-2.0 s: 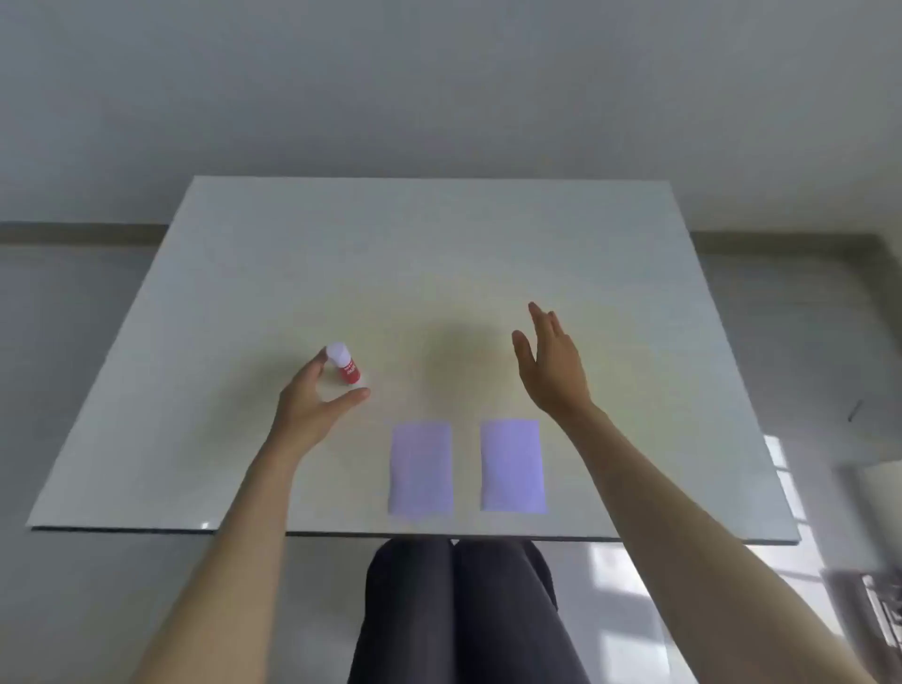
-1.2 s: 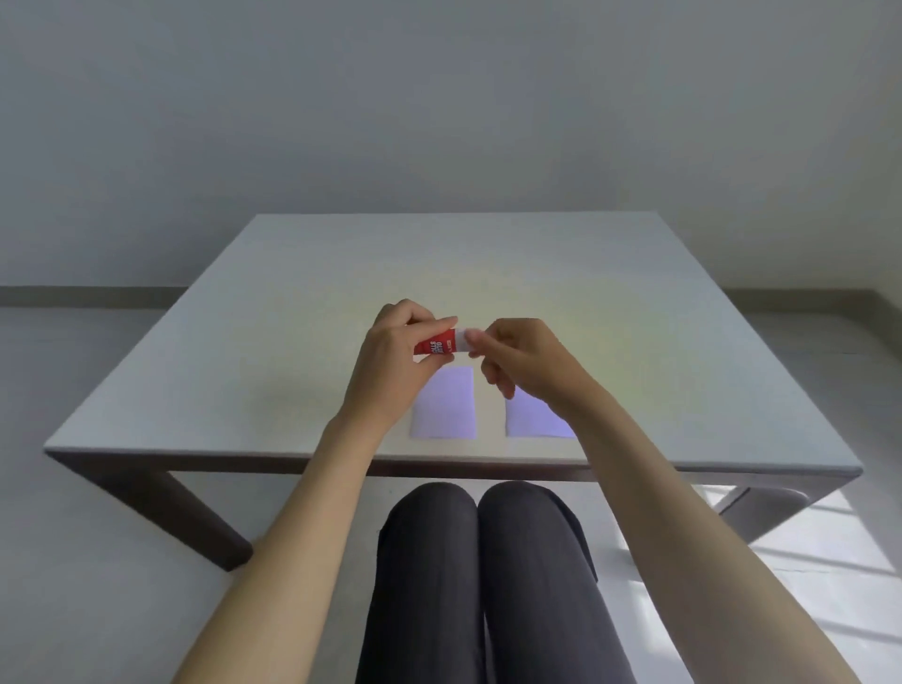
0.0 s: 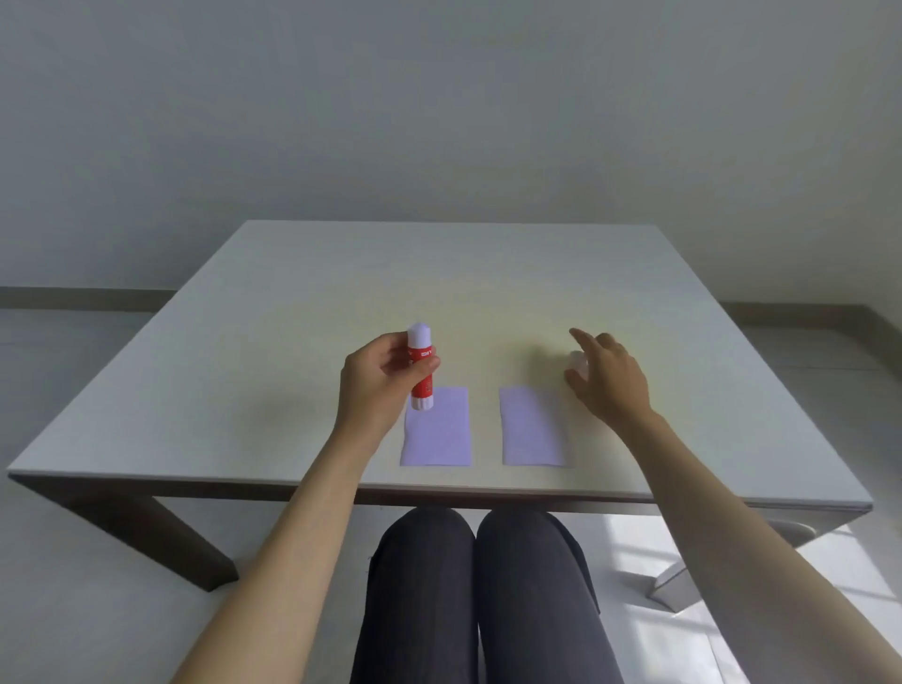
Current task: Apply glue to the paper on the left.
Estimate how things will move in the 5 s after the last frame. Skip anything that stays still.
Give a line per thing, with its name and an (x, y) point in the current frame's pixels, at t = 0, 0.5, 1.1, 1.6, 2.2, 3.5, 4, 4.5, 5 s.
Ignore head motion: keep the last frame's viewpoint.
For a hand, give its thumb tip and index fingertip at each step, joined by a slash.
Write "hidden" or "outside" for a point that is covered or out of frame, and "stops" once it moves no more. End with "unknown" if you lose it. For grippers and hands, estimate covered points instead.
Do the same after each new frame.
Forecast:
red glue stick: (421, 369) (451, 359) (469, 377) (467, 384) (497, 377) (481, 422) (503, 441) (478, 394) (488, 401)
left hand: (434, 357)/(429, 341) (460, 346)/(448, 347) (472, 368)/(470, 362) (462, 373)/(463, 361) (408, 426)/(415, 371) (419, 447)/(427, 388) (418, 449)/(426, 387) (418, 459)/(426, 389) (417, 458)/(426, 385)
right hand: (573, 368)/(576, 331) (487, 367)/(465, 386) (500, 372)/(481, 426) (486, 407)/(500, 436) (502, 370)/(491, 376) (472, 429)/(465, 415) (489, 446)/(483, 433) (469, 393)/(469, 383) (485, 399)/(476, 394)

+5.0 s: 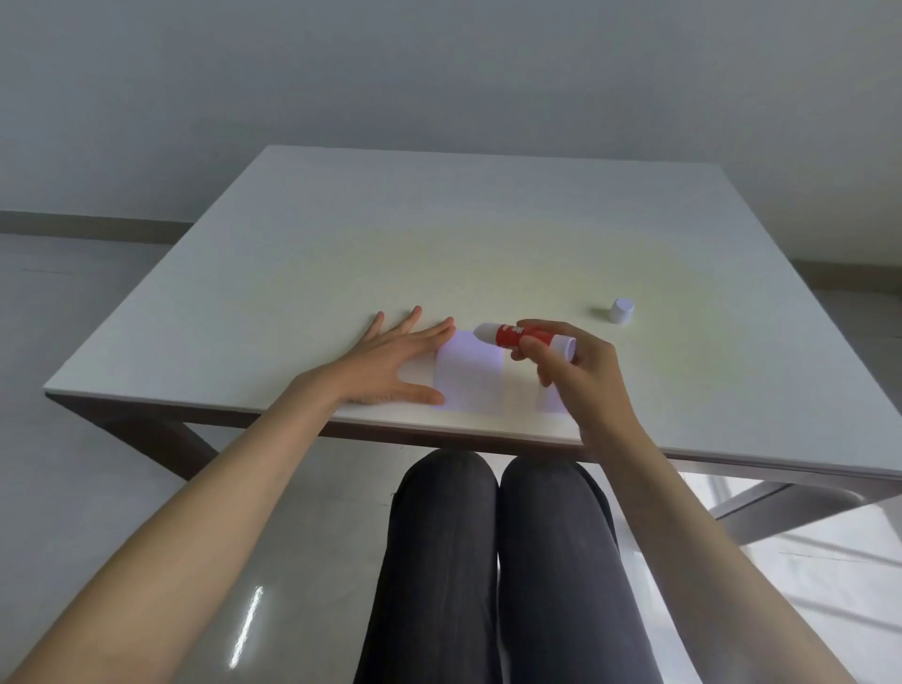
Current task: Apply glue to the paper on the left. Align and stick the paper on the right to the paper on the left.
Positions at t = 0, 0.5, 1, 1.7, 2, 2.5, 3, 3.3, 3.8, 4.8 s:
red glue stick: (524, 340) (493, 332) (409, 254) (408, 263) stops
lavender paper with printed side: (469, 371) (469, 371) (469, 371) (536, 323) (561, 288) (584, 332) (593, 365) (593, 366) (593, 368) (525, 356)
left hand: (444, 397)/(453, 323) (490, 337)/(498, 328) (416, 238)/(407, 260) (409, 239)/(400, 245) (523, 327)/(526, 332) (536, 347)/(534, 357) (545, 373)/(538, 382) (544, 373)/(536, 382) (544, 379)/(536, 387) (498, 374)/(498, 321)
right hand: (521, 338)/(511, 333) (501, 332)/(483, 339) (446, 410)/(451, 354) (571, 321)/(570, 325) (584, 324)/(593, 336) (611, 349)/(609, 361) (617, 378)/(613, 387) (615, 383)/(609, 388) (614, 386)/(611, 391) (546, 366)/(535, 350)

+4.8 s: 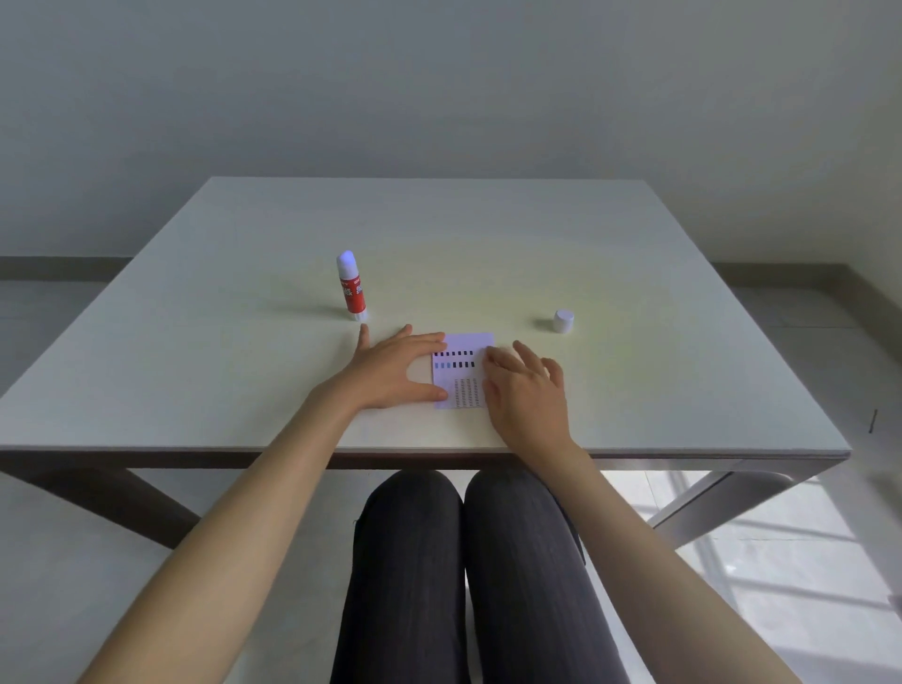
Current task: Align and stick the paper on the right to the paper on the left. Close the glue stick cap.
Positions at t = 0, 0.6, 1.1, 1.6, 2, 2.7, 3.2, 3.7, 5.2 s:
red glue stick: (352, 288) (352, 288) (352, 288) (352, 288) (352, 288) (353, 286) (441, 285) (446, 279) (427, 310)
left hand: (449, 390)/(447, 338) (448, 400)/(440, 326) (445, 399)/(444, 339) (445, 399)/(444, 339) (446, 399)/(445, 340) (362, 276)/(346, 274) (438, 272)/(448, 260) (452, 267)/(461, 260) (451, 321)/(437, 305)
right hand: (494, 379)/(485, 364) (436, 391)/(446, 339) (463, 389)/(468, 338) (435, 426)/(438, 362) (432, 428)/(432, 362) (475, 365)/(494, 302) (464, 295)/(421, 322) (490, 296)/(437, 332) (556, 327)/(547, 311)

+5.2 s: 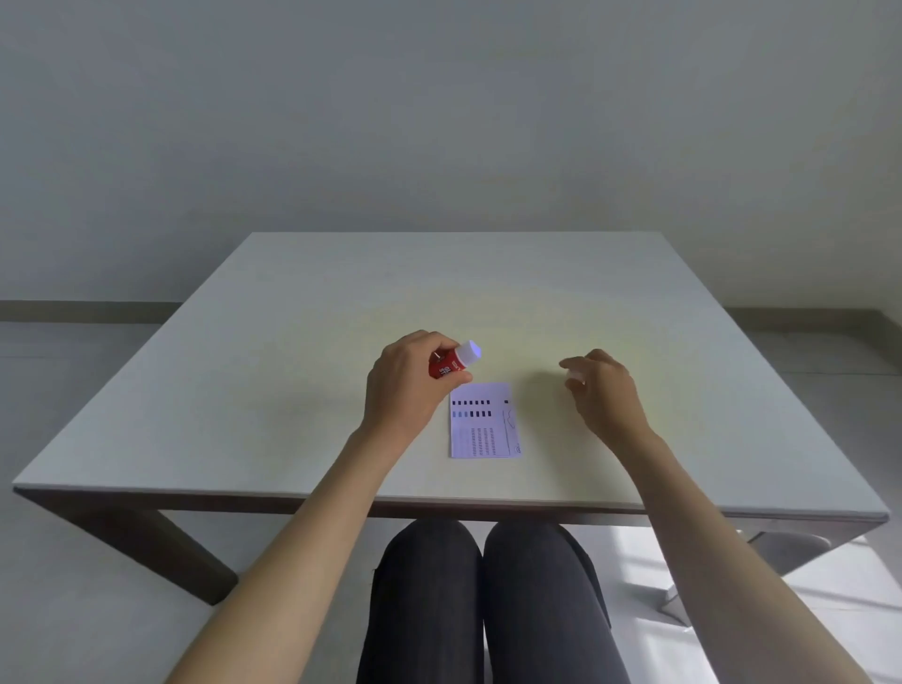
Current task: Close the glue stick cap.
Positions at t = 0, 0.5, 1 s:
red glue stick: (448, 361) (466, 375) (467, 386)
left hand: (471, 372)/(458, 357) (488, 381)/(469, 363) (486, 398)/(467, 380)
right hand: (574, 376)/(565, 360) (492, 369)/(492, 351) (488, 353)/(522, 394)

